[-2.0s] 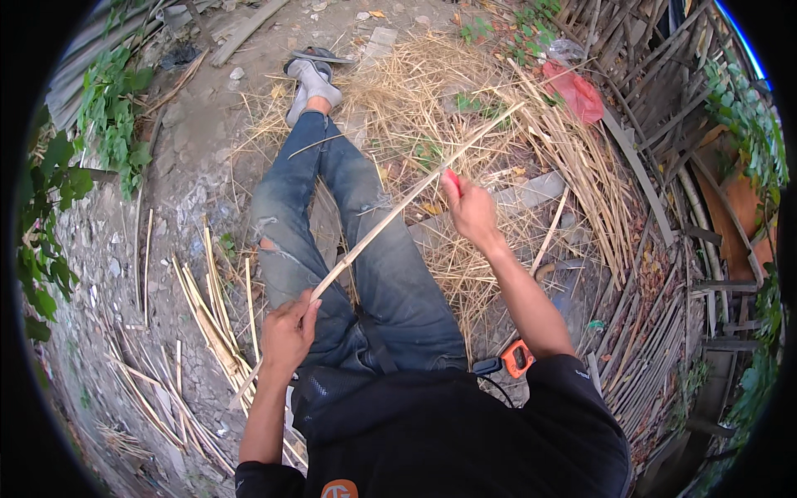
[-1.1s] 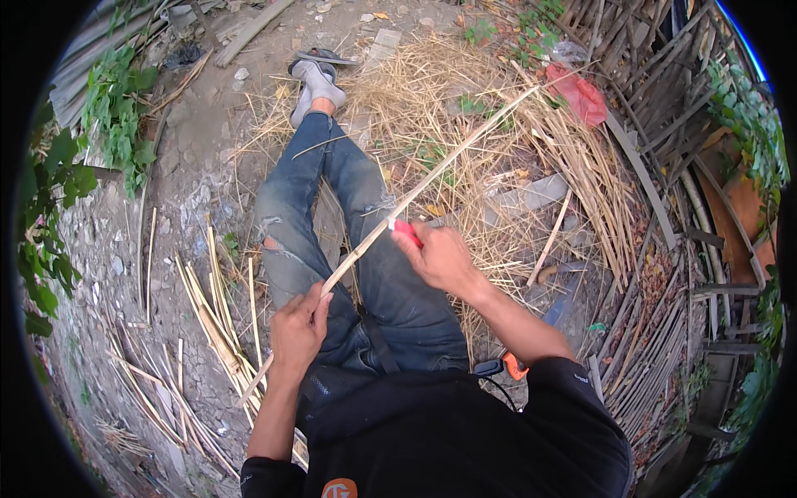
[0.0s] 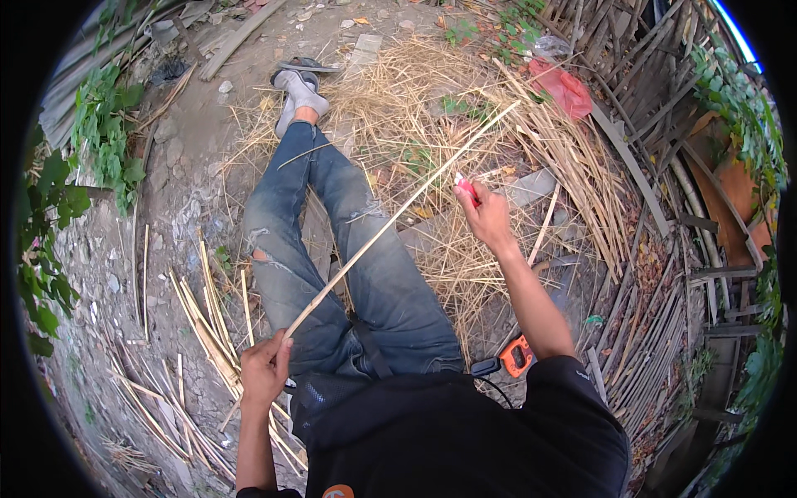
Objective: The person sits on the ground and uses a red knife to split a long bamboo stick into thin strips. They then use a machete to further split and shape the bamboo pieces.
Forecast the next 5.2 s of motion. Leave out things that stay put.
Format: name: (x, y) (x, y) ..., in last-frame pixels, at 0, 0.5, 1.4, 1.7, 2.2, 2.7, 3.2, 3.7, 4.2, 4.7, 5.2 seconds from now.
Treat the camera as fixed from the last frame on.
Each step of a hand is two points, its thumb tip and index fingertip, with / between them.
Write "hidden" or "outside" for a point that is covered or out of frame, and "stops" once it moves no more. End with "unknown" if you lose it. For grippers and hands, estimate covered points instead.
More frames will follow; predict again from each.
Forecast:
red utility knife: (464, 188) (530, 133) (374, 266) (384, 242) (491, 164) (364, 266) (482, 166) (425, 215) (403, 214) (476, 162) (503, 170)
thin bamboo strip: (364, 249) (369, 253) (371, 234) (368, 237) (350, 245) (358, 240) (360, 292) (352, 250) (350, 260) (348, 284) (363, 271)
left hand: (288, 341)/(286, 330) (287, 345)/(285, 335) (323, 317)/(322, 312) (327, 317)/(331, 316) (297, 343)/(302, 346) (317, 321)/(321, 325) (299, 361)/(297, 368) (290, 344)/(294, 348) (292, 349)/(293, 349) (279, 367)/(273, 378) (277, 365)/(279, 366)
right hand: (459, 189)/(472, 200) (520, 117)/(515, 125) (366, 274)/(390, 271) (376, 245)/(400, 244) (485, 163)/(483, 184) (356, 275)/(380, 269) (477, 163)/(480, 182) (415, 215)/(429, 227) (394, 216)/(416, 219) (471, 155)/(477, 170) (508, 136)/(484, 143)

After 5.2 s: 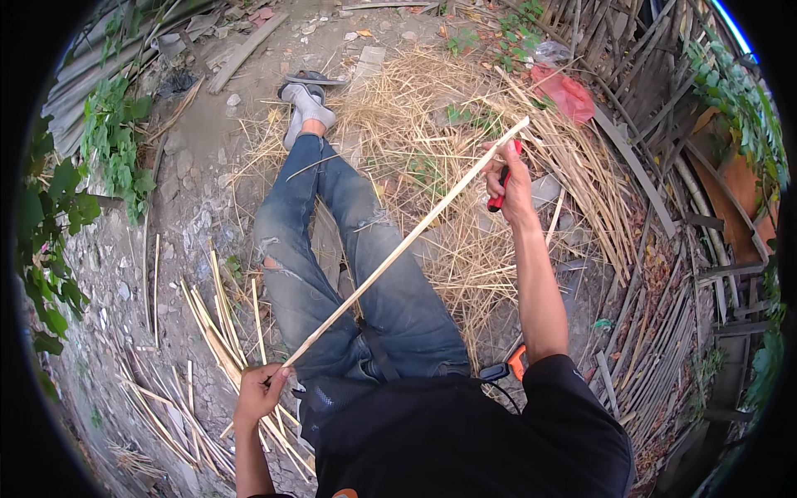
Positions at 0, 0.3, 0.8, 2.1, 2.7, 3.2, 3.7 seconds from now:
red utility knife: (506, 177) (474, 180) (408, 236) (480, 190) (396, 233) (457, 194) (408, 212)
thin bamboo strip: (371, 278) (366, 269) (345, 292) (305, 327) (314, 331) (308, 337) (307, 335)
left hand: (287, 370)/(289, 371) (297, 358)/(298, 357) (348, 294)/(347, 296) (307, 329)/(303, 338) (324, 323)/(318, 324) (314, 335)/(308, 330) (318, 330)/(310, 326)
right hand: (509, 144)/(487, 151) (456, 163)/(450, 178) (380, 233)/(378, 248) (472, 190)/(474, 210) (397, 227)/(412, 241) (452, 194)/(452, 216) (413, 215)/(423, 231)

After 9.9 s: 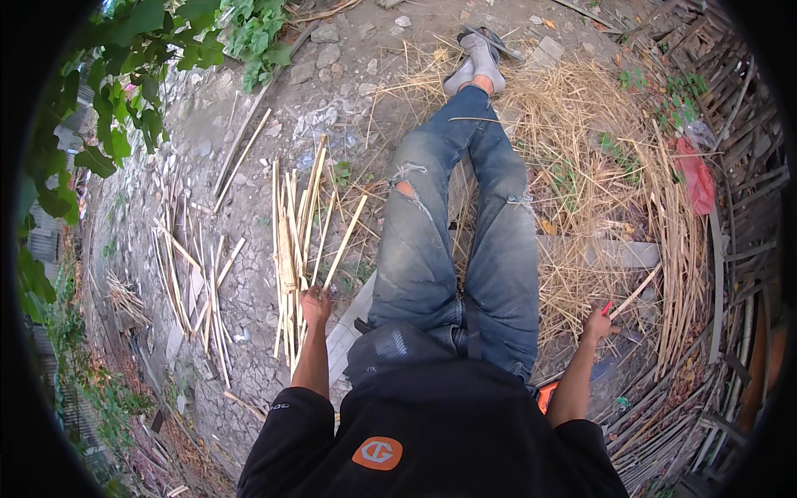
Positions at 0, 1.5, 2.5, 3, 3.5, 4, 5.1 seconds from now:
red utility knife: (606, 309) (601, 328) (601, 324) (704, 353) (677, 272) (598, 291) (640, 317)
wide bamboo slat: (636, 291) (636, 291) (638, 292) (711, 273) (621, 277) (618, 279) (655, 310)
left hand: (326, 291)/(318, 286) (328, 290)/(308, 275) (349, 297)/(336, 279) (344, 276)/(331, 259) (350, 262)/(337, 246) (337, 274)/(322, 257) (335, 294)/(321, 279)
right hand: (599, 308)/(597, 309) (593, 324)/(604, 331) (595, 322)/(604, 328) (700, 343)/(695, 342) (667, 269)/(668, 281) (586, 284)/(590, 289) (648, 292)/(641, 282)

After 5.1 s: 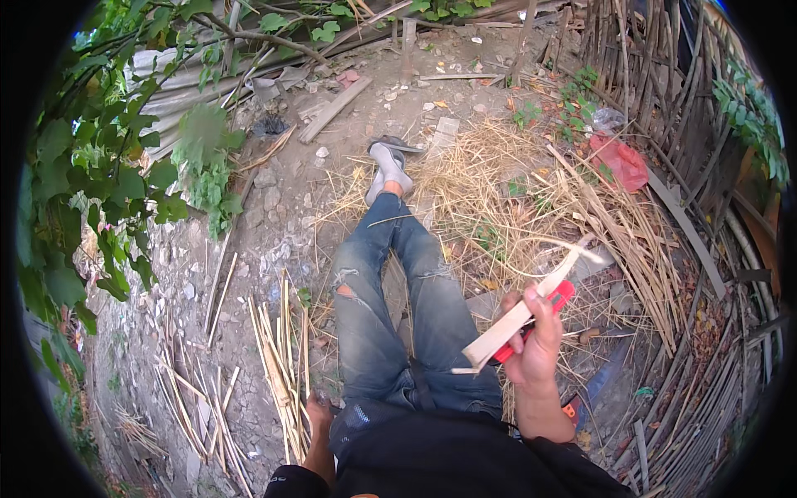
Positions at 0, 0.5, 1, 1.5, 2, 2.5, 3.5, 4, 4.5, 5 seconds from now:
red utility knife: (543, 314) (513, 208) (545, 216) (512, 176) (501, 205) (511, 247) (576, 245) (497, 121) (426, 101) (221, 98)
wide bamboo slat: (536, 300) (475, 133) (462, 180) (445, 153) (426, 144) (394, 169) (450, 243) (408, 164) (363, 131) (274, 165)
dark flip-flop sandal: (398, 144) (398, 144) (398, 144) (396, 144) (372, 112) (316, 117) (370, 226) (369, 219) stops
left hand: (331, 398)/(317, 389) (347, 409)/(332, 399) (346, 410)/(331, 398) (349, 406)/(335, 394) (352, 412)/(338, 400) (355, 408)/(345, 400) (357, 413)/(347, 406) (357, 413)/(348, 407) (362, 406)/(354, 400) (353, 406)/(346, 402)
right hand: (537, 291)/(531, 286) (502, 217)/(506, 219) (546, 226)/(554, 223) (518, 182)/(516, 178) (502, 210)/(497, 194) (505, 260)/(520, 263) (551, 272)/(551, 272) (484, 150)/(465, 158) (406, 68)/(410, 111) (212, 160)/(228, 136)

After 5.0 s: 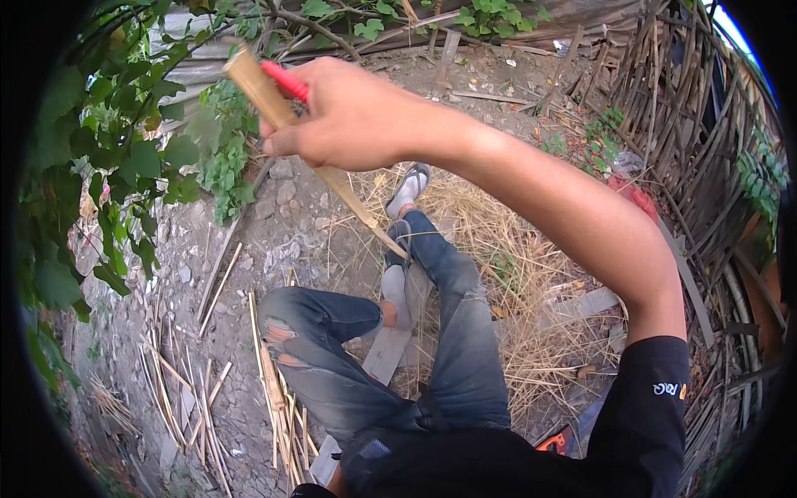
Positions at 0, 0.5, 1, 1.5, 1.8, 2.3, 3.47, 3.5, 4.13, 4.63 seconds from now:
red utility knife: (285, 82) (140, 219) (141, 285) (397, 138) (480, 171) (476, 186) (441, 282) (432, 281) (529, 167) (569, 236)
wide bamboo slat: (330, 177) (258, 246) (251, 295) (286, 275) (294, 278) (298, 286) (288, 316) (291, 325) (394, 202) (381, 250)
left hand: (344, 418)/(337, 412) (338, 424)/(332, 419) (282, 299)/(249, 277) (202, 283)/(224, 273) (197, 290)/(207, 280) (213, 291)/(226, 289) (155, 364)/(195, 376) (160, 370)/(199, 384) (189, 367)/(187, 308) (80, 339)/(110, 331)
right hand: (264, 162)/(283, 132) (167, 260)/(172, 233) (156, 336)/(182, 308) (364, 167)/(367, 161) (445, 175)/(447, 178) (449, 185)/(450, 188) (412, 268)/(407, 270) (403, 269)/(399, 271) (489, 128)/(476, 131) (551, 218)/(538, 226)

